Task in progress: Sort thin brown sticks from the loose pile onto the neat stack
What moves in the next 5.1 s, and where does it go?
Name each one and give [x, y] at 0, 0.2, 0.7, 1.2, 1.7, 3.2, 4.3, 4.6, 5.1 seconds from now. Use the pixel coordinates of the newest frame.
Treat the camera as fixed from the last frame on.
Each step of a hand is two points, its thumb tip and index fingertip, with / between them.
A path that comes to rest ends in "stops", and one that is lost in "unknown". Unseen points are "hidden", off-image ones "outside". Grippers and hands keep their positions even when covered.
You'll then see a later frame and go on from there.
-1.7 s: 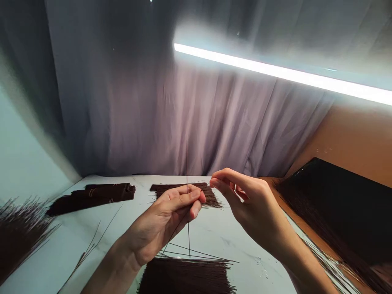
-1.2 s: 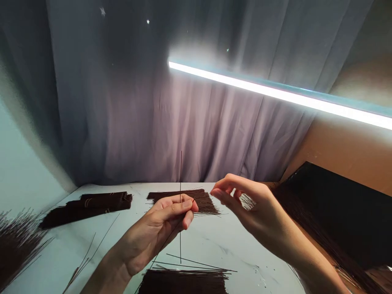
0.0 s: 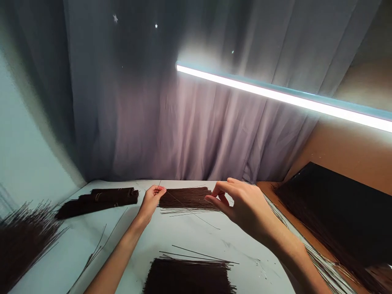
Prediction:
thin brown stick: [159, 189] [159, 198] hidden hidden hidden hidden hidden hidden hidden
left hand: [167, 186]/[166, 186] [167, 194]/[166, 191] [162, 209]/[160, 209] [165, 211]/[162, 206] [191, 200]/[195, 208] [192, 191]/[192, 195] stops
right hand: [208, 196]/[218, 199] [201, 205]/[207, 210] unknown

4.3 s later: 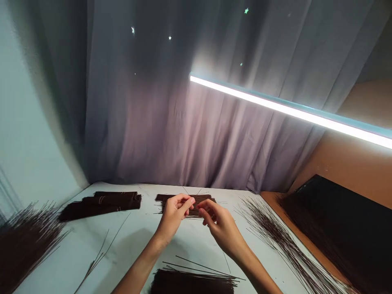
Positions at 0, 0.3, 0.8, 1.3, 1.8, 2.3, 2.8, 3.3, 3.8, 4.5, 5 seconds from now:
thin brown stick: [187, 203] [188, 204] [186, 205] [190, 207] [189, 206] [189, 205] [192, 207] [200, 216] [191, 206] [202, 223] [194, 207]
thin brown stick: [207, 217] [209, 218] [208, 217] [208, 216] [208, 215] [208, 215] [213, 223] [209, 214] [207, 214] [208, 214] [206, 217]
left hand: [197, 198]/[196, 204] [198, 199]/[197, 204] [197, 199]/[196, 204] [201, 201]/[200, 205] [198, 199]/[198, 205] [198, 198]/[198, 205] [201, 201]/[200, 208] [209, 215]/[207, 224] [201, 203]/[199, 210] [213, 226]/[208, 235] [202, 203]/[200, 213]
right hand: [200, 206]/[197, 211] [201, 207]/[198, 212] [202, 209]/[199, 213] [203, 206]/[199, 213] [202, 205]/[199, 214] [201, 205]/[200, 214] [205, 210]/[205, 215] [210, 207]/[211, 212] [206, 211]/[206, 218] [208, 209]/[210, 215] [205, 212]/[206, 218]

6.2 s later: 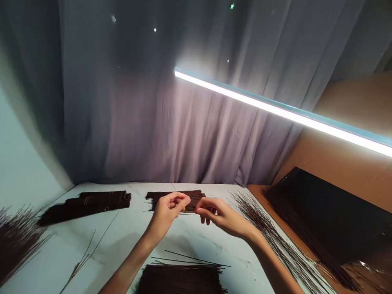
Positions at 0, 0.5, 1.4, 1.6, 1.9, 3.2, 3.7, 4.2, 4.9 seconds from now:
thin brown stick: [183, 203] [182, 207] [179, 211] [175, 215] [164, 230] hidden hidden hidden hidden
thin brown stick: [198, 211] [205, 204] [194, 206] hidden hidden hidden hidden hidden hidden
left hand: [191, 197]/[189, 203] [192, 209]/[187, 215] [189, 211]/[185, 217] [188, 210]/[185, 216] [188, 206]/[184, 212] [185, 255]/[186, 256] [161, 215]/[162, 218] [166, 204]/[167, 208] [189, 218]/[189, 225]
right hand: [197, 209]/[199, 216] [215, 198]/[216, 202] [197, 204]/[193, 207] [205, 197]/[200, 192] [206, 203]/[214, 217] [243, 242]/[245, 243] [191, 211]/[191, 204] [188, 220]/[188, 210] [213, 226]/[209, 226]

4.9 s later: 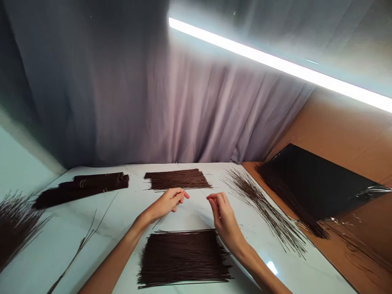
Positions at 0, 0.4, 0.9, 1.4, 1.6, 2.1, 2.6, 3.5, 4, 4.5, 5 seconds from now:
thin brown stick: [164, 216] [180, 200] [181, 200] [183, 198] [183, 199] [211, 218] [206, 209] [213, 217] [202, 210] [201, 207] [196, 210]
thin brown stick: [209, 198] [207, 205] [205, 206] [206, 205] [207, 206] [215, 206] [212, 210] [215, 214] [220, 212] [223, 214] [223, 210]
left hand: [188, 194]/[188, 200] [195, 188]/[193, 198] [195, 188]/[194, 198] [196, 187]/[194, 198] [197, 188]/[195, 198] [217, 223]/[208, 236] [211, 208]/[208, 222] [220, 217]/[216, 232] [210, 200]/[210, 215] [211, 205]/[206, 212] [207, 211]/[202, 218]
right hand: [212, 200]/[207, 200] [210, 206]/[206, 207] [208, 208]/[203, 210] [208, 207]/[205, 210] [209, 207]/[206, 211] [220, 197]/[218, 203] [211, 215]/[211, 224] [217, 205]/[218, 212] [222, 210]/[223, 220] [230, 214]/[228, 217] [233, 205]/[232, 209]

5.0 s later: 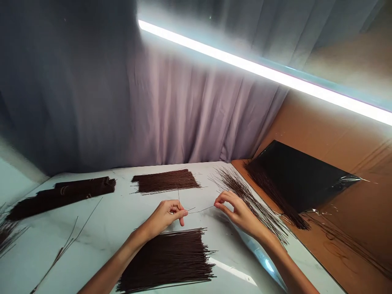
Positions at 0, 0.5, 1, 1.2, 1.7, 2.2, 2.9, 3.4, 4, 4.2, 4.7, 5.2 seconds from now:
thin brown stick: [180, 211] [186, 216] [183, 209] [181, 210] hidden hidden hidden hidden hidden hidden hidden hidden
thin brown stick: [207, 208] [202, 214] [237, 188] hidden hidden hidden hidden hidden hidden hidden hidden hidden
thin brown stick: hidden hidden hidden hidden hidden hidden hidden [182, 203] [217, 200] [214, 202] [206, 208] [201, 211]
thin brown stick: hidden hidden hidden hidden hidden hidden hidden hidden hidden hidden [172, 213] [177, 207]
left hand: [191, 210]/[186, 218] [196, 215]/[189, 222] [190, 207]/[185, 210] [189, 196]/[183, 202] [172, 192]/[172, 193] [158, 192]/[161, 194] [152, 194]/[161, 192] [152, 199]/[165, 205] [172, 248]/[174, 246] [170, 241]/[174, 247] [177, 214]/[176, 221] [187, 194]/[184, 205]
right hand: [216, 203]/[216, 207] [211, 208]/[202, 208] [240, 186]/[234, 189] [202, 206]/[200, 217] [222, 200]/[222, 205] [202, 223]/[202, 222] [192, 238]/[194, 247] [198, 219]/[193, 202] [222, 202]/[220, 204] [217, 206]/[215, 209] [213, 216]/[205, 210] [208, 220]/[199, 209]

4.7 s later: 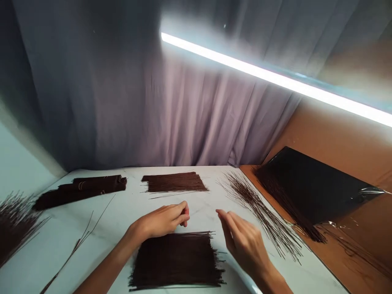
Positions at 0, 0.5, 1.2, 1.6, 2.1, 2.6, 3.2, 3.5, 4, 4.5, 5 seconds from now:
thin brown stick: [217, 212] [211, 214] [217, 219] [215, 218] [213, 221] [213, 220] [216, 227] [212, 228] [213, 217] [211, 224] [213, 226]
thin brown stick: [183, 214] [188, 208] [198, 215] [198, 214] [195, 213] [196, 214] [208, 226] [200, 216] [204, 218] [206, 225] [201, 221]
left hand: [187, 215]/[186, 221] [198, 196]/[195, 207] [208, 205]/[208, 219] [210, 206]/[207, 215] [205, 204]/[200, 211] [204, 203]/[199, 212] [216, 233]/[208, 241] [210, 213]/[205, 223] [212, 220]/[206, 231] [215, 230]/[208, 240] [207, 216]/[204, 228]
right hand: [224, 220]/[215, 213] [218, 223]/[209, 211] [216, 219]/[210, 214] [214, 220]/[208, 213] [213, 220]/[208, 217] [215, 222]/[210, 223] [216, 216]/[215, 225] [219, 225]/[215, 233] [219, 214]/[217, 220] [213, 217]/[214, 226] [215, 223]/[215, 231]

